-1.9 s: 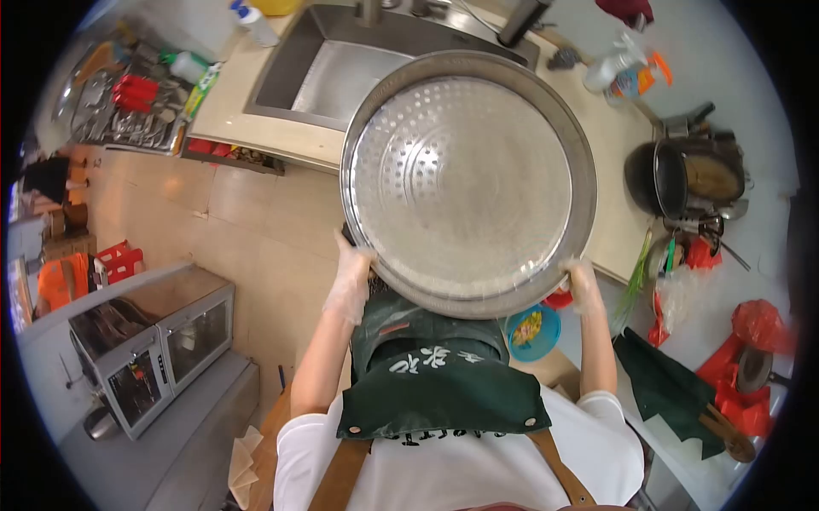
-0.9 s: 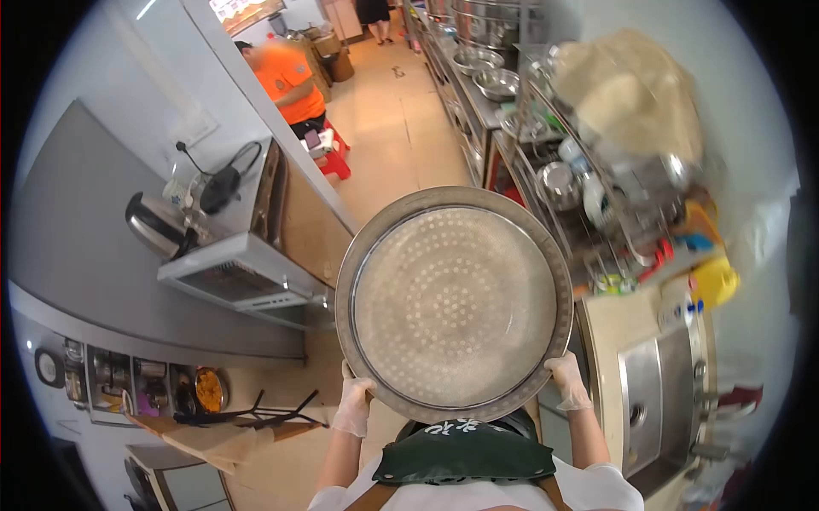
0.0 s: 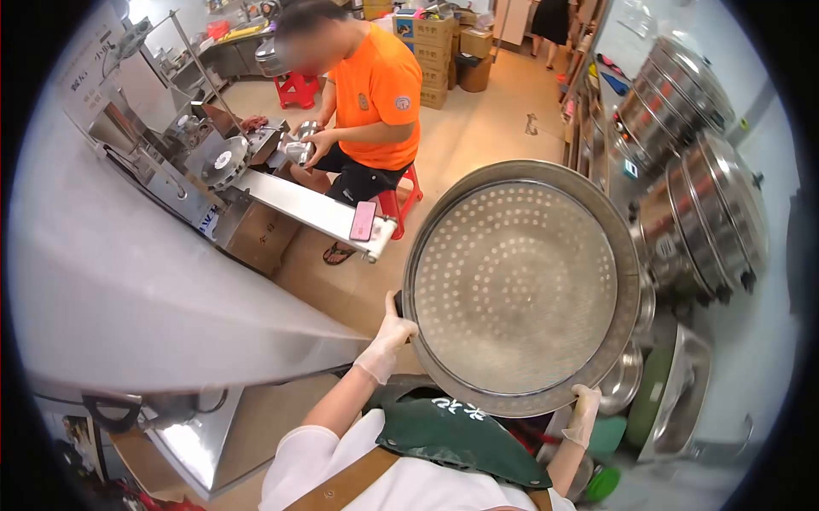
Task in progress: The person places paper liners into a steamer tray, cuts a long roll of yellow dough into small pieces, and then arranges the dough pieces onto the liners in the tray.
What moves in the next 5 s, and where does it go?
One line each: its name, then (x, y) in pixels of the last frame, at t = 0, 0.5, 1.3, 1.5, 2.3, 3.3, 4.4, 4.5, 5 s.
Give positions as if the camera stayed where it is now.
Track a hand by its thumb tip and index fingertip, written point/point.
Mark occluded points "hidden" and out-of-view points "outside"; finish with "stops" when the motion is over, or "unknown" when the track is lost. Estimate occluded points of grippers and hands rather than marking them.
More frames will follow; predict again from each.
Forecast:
round metal steamer tray: (521, 289) (523, 71) outside outside (256, 15) (194, 40) (169, 79) stops
left hand: (415, 330)/(392, 291) (476, 147)/(442, 142) (422, 38)/(400, 42) (385, 42)/(367, 50) (263, 40)/(252, 51) (191, 69)/(187, 74) (167, 107)/(166, 109) (167, 108)/(166, 110) (164, 109)/(157, 110)
right hand: (576, 386)/(578, 378) (597, 170)/(595, 169) (487, 24)/(485, 23) (434, 13)/(431, 14) (300, 18)/(297, 22) (226, 43)/(226, 44) (195, 83)/(197, 86) (195, 86)/(196, 87) (190, 80)/(191, 80)

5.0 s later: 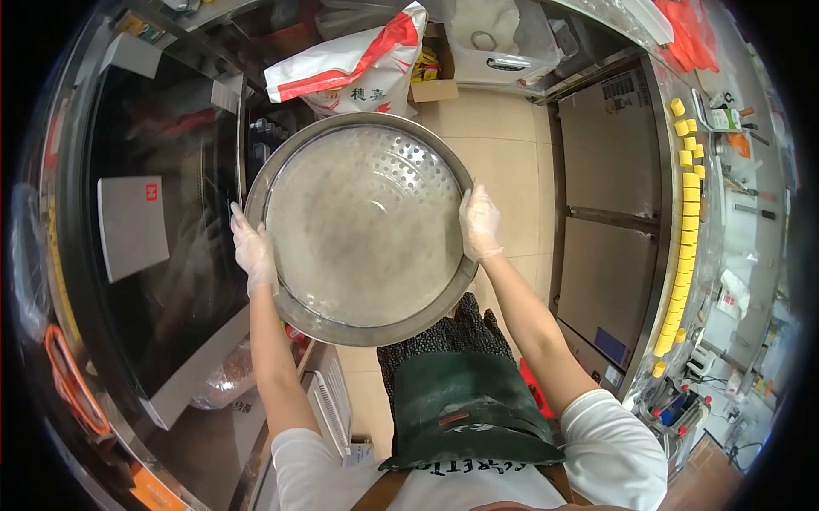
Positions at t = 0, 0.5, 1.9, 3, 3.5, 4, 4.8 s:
stack of white paper liners: hidden hidden (640, 418) (644, 422) (673, 406) (702, 367) (527, 334)
left hand: (262, 225)/(231, 203) (279, 232)/(242, 200) (630, 402)/(629, 400) (634, 403)/(633, 399) (661, 390)/(660, 386) (665, 343)/(658, 331) (488, 280)/(475, 271)
right hand: (467, 194)/(473, 188) (453, 203)/(482, 178) (625, 422)/(621, 422) (625, 418)/(624, 424) (660, 396)/(656, 393) (672, 338)/(670, 334) (502, 238)/(502, 234)

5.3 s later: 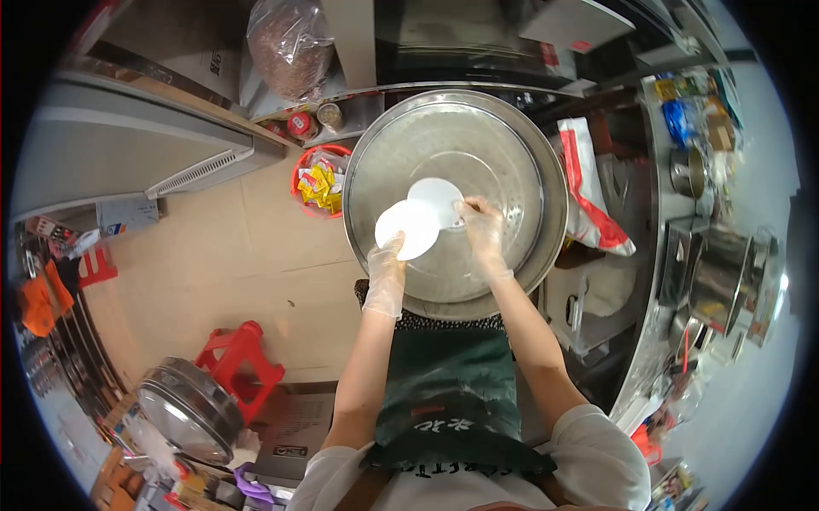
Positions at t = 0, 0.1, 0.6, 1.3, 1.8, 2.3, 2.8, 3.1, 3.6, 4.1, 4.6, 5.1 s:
stack of white paper liners: (407, 230) (403, 219) (406, 206) (407, 203) (418, 177) (421, 179) (442, 169) (447, 168) (464, 173) (465, 177) (481, 194) (466, 205)
round white paper liner: (435, 202) (417, 176) (401, 137) stops
round white paper liner: hidden hidden hidden hidden (441, 142) (443, 125) stops
left hand: (403, 231)/(399, 225) (398, 220)/(396, 217) (400, 206)/(399, 209) (403, 203)/(400, 206) (412, 176)/(408, 179) (417, 176)/(407, 184) (436, 168)/(430, 169) (438, 164)/(431, 171) (458, 168)/(452, 171) (459, 172)/(450, 177) (478, 189)/(470, 190) (463, 198)/(455, 199)
right hand: (457, 205)/(457, 206) (436, 175)/(437, 177) (419, 136)/(418, 136) (430, 144)/(435, 142) (457, 144)/(457, 145) (459, 127)/(462, 128) (464, 163)/(465, 165) (499, 139)/(501, 144) (492, 168)/(494, 168) (524, 176)/(524, 181) (506, 199)/(507, 201) (529, 219)/(528, 222)

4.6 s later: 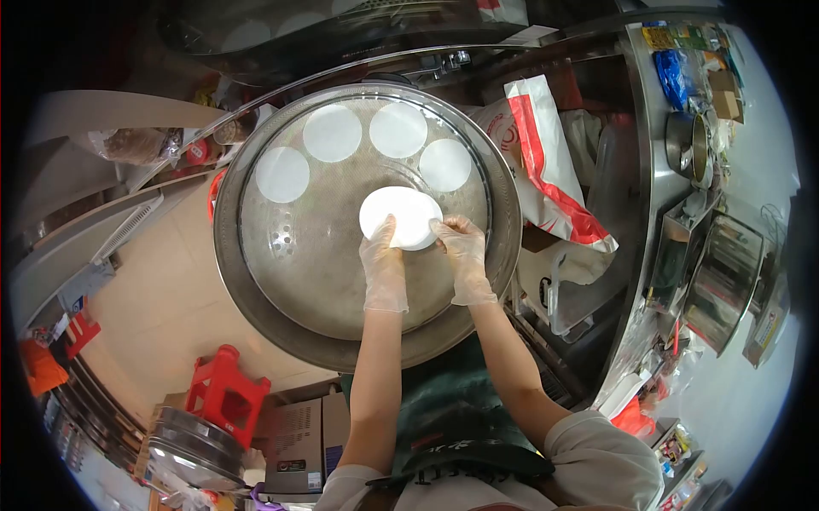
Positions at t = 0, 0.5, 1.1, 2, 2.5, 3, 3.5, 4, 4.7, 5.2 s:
stack of white paper liners: (398, 218) (380, 237) (397, 253) (388, 276) (380, 284) (361, 293) (370, 309) (290, 343) (301, 347) (268, 358)
round white paper liner: hidden hidden (416, 260) (451, 261) stops
left hand: (390, 216)/(385, 211) (371, 235)/(366, 229) (388, 252)/(382, 247) (376, 279)/(370, 272) (368, 285)/(363, 277) (347, 297)/(341, 290) (359, 310)/(355, 300) (277, 351)/(271, 339) (288, 353)/(281, 341) (257, 366)/(256, 357)
right hand: (433, 221)/(435, 221) (474, 227)/(473, 231) (435, 260)/(439, 263) (465, 250)/(474, 245) (429, 287)/(431, 285) (432, 291)/(436, 285) (404, 304)/(404, 300) (380, 308)/(380, 305) (327, 350)/(326, 345) (331, 305)/(334, 301)

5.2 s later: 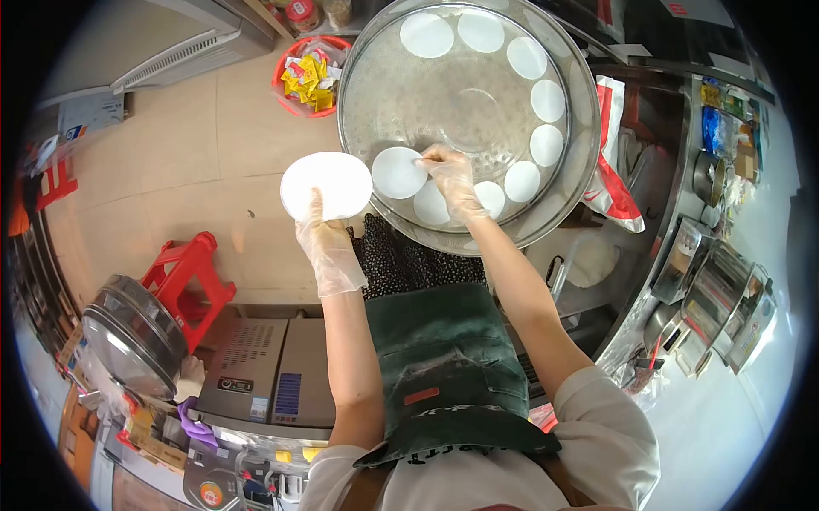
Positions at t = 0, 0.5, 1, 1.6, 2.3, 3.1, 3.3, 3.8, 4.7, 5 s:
stack of white paper liners: (326, 187) (334, 183) (323, 169) (311, 184) (308, 186) (413, 134) (434, 125) (412, 145) (435, 132) (448, 134)
round white paper liner: hidden hidden (377, 145) (382, 124) (377, 132) stops
round white paper liner: hidden hidden hidden hidden (398, 102) (375, 80) stops
left hand: (311, 189)/(308, 184) (320, 184)/(314, 179) (312, 170)/(309, 166) (298, 186)/(296, 185) (294, 188)/(293, 186) (404, 128)/(398, 125) (424, 122)/(415, 121) (402, 146)/(394, 152) (425, 130)/(417, 132) (439, 132)/(429, 134)
right hand: (417, 162)/(420, 161) (407, 157)/(410, 153) (402, 141)/(400, 139) (401, 122)/(406, 124) (418, 99)/(419, 97) (455, 125)/(453, 128) (473, 128)/(472, 127) (463, 90)/(463, 91) (511, 92)/(510, 93) (501, 110)/(501, 109)

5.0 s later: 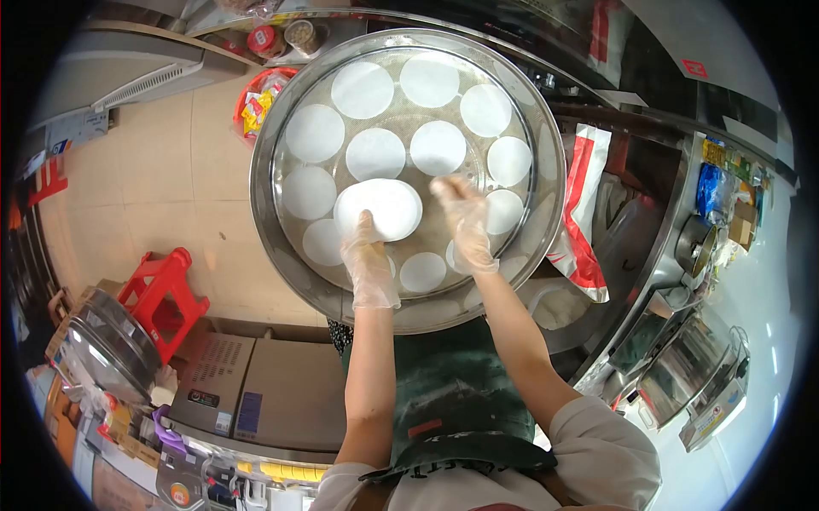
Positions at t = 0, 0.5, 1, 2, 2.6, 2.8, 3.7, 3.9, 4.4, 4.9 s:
stack of white paper liners: (377, 211) (324, 218) (365, 221) (379, 246) (351, 410) (351, 443) (232, 447) (223, 435) (204, 458) (204, 458)
left hand: (364, 211)/(360, 207) (315, 225)/(310, 221) (353, 222)/(347, 216) (361, 247)/(358, 239) (346, 415)/(344, 403) (349, 456)/(346, 444) (325, 495)/(322, 489) (327, 492)/(323, 487) (282, 482)/(290, 490) (275, 471)/(279, 480)
right hand: (435, 188)/(436, 186) (420, 208)/(418, 207) (404, 214)/(408, 210) (418, 243)/(423, 223) (349, 419)/(343, 408) (347, 455)/(340, 446) (235, 464)/(235, 460) (228, 450)/(226, 446) (246, 477)/(250, 487) (248, 470)/(253, 478)

